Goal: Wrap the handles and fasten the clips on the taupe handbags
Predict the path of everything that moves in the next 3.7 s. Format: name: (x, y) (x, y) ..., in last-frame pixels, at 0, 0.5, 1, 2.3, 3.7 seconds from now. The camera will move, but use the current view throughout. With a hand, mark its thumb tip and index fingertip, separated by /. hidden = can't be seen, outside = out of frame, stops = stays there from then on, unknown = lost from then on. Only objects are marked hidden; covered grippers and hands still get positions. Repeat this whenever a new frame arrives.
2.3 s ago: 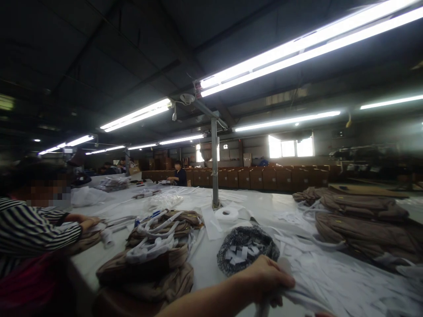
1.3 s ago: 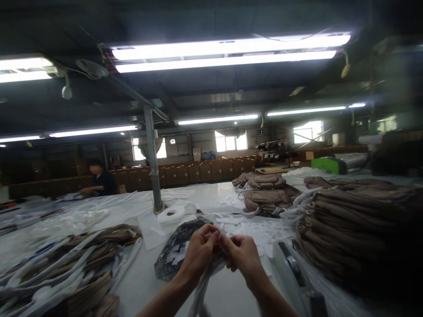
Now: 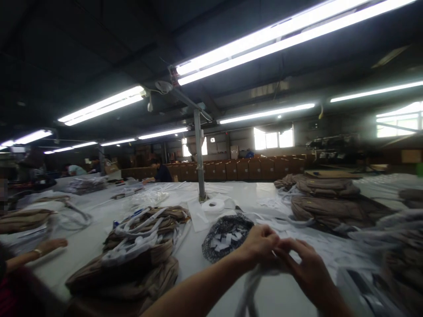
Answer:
taupe handbag with wrapped handles: (258, 282) outside outside outside outside
left hand: (277, 236)/(276, 240) (264, 205)/(264, 206) (238, 275)/(237, 283) unknown
right hand: (273, 247)/(276, 251) (283, 262)/(280, 252) outside outside outside

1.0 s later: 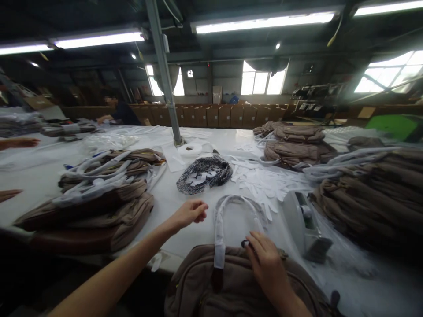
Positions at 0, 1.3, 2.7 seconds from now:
taupe handbag with wrapped handles: (238, 286) (247, 290) (295, 285)
right hand: (250, 244)/(246, 236) (237, 307)/(233, 315) (342, 295)/(336, 288)

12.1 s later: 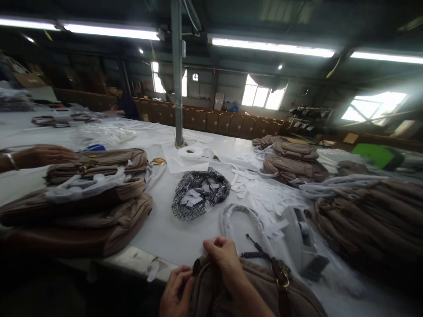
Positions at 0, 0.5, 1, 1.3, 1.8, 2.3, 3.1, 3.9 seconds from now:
small white paper sleeve: (204, 249) (198, 263) (191, 267) (189, 268) (188, 271) (190, 272) (193, 270) (195, 268)
left hand: (193, 278)/(194, 276) (194, 278)/(196, 277) (182, 277)/(178, 263) (188, 277)/(189, 278) (188, 280)/(185, 268) (192, 277)/(190, 282) (192, 278)/(190, 277) (195, 276)/(192, 275)
right hand: (205, 240)/(208, 248) (198, 253)/(198, 260) (195, 264)/(191, 275) (201, 261)/(194, 247) (193, 270)/(186, 275) (195, 274)/(186, 280) (199, 271)/(194, 272) (201, 272)/(194, 272)

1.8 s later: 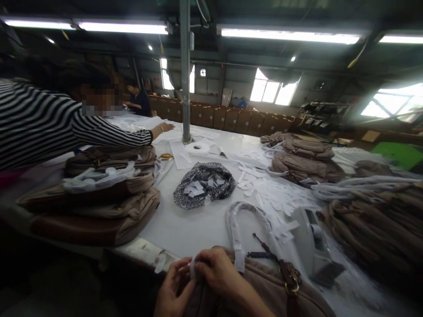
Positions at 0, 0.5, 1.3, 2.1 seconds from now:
left hand: (194, 275)/(191, 263) (197, 273)/(195, 277) (198, 274)/(196, 272) (200, 272)/(198, 270)
right hand: (199, 267)/(191, 271) (201, 271)/(192, 276) (205, 268)/(199, 268) (207, 268)/(200, 268)

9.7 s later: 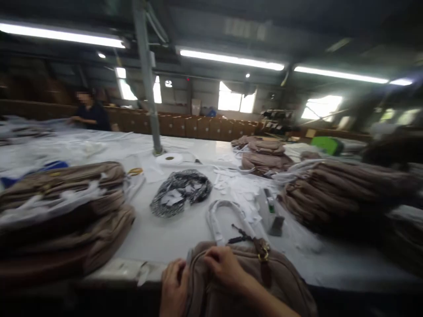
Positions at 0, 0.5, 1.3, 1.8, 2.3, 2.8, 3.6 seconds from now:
taupe handbag with wrapped handles: (246, 282) (241, 278) (236, 268) (235, 264) stops
small white paper sleeve: hidden (187, 259) (185, 258) (186, 258) (182, 261) (177, 261) (188, 263)
right hand: (203, 259)/(202, 264) (190, 267)/(189, 275) (191, 263)/(191, 270) (191, 264)/(192, 271) (191, 262)/(186, 263) (193, 258)/(188, 250) (186, 265)/(185, 267)

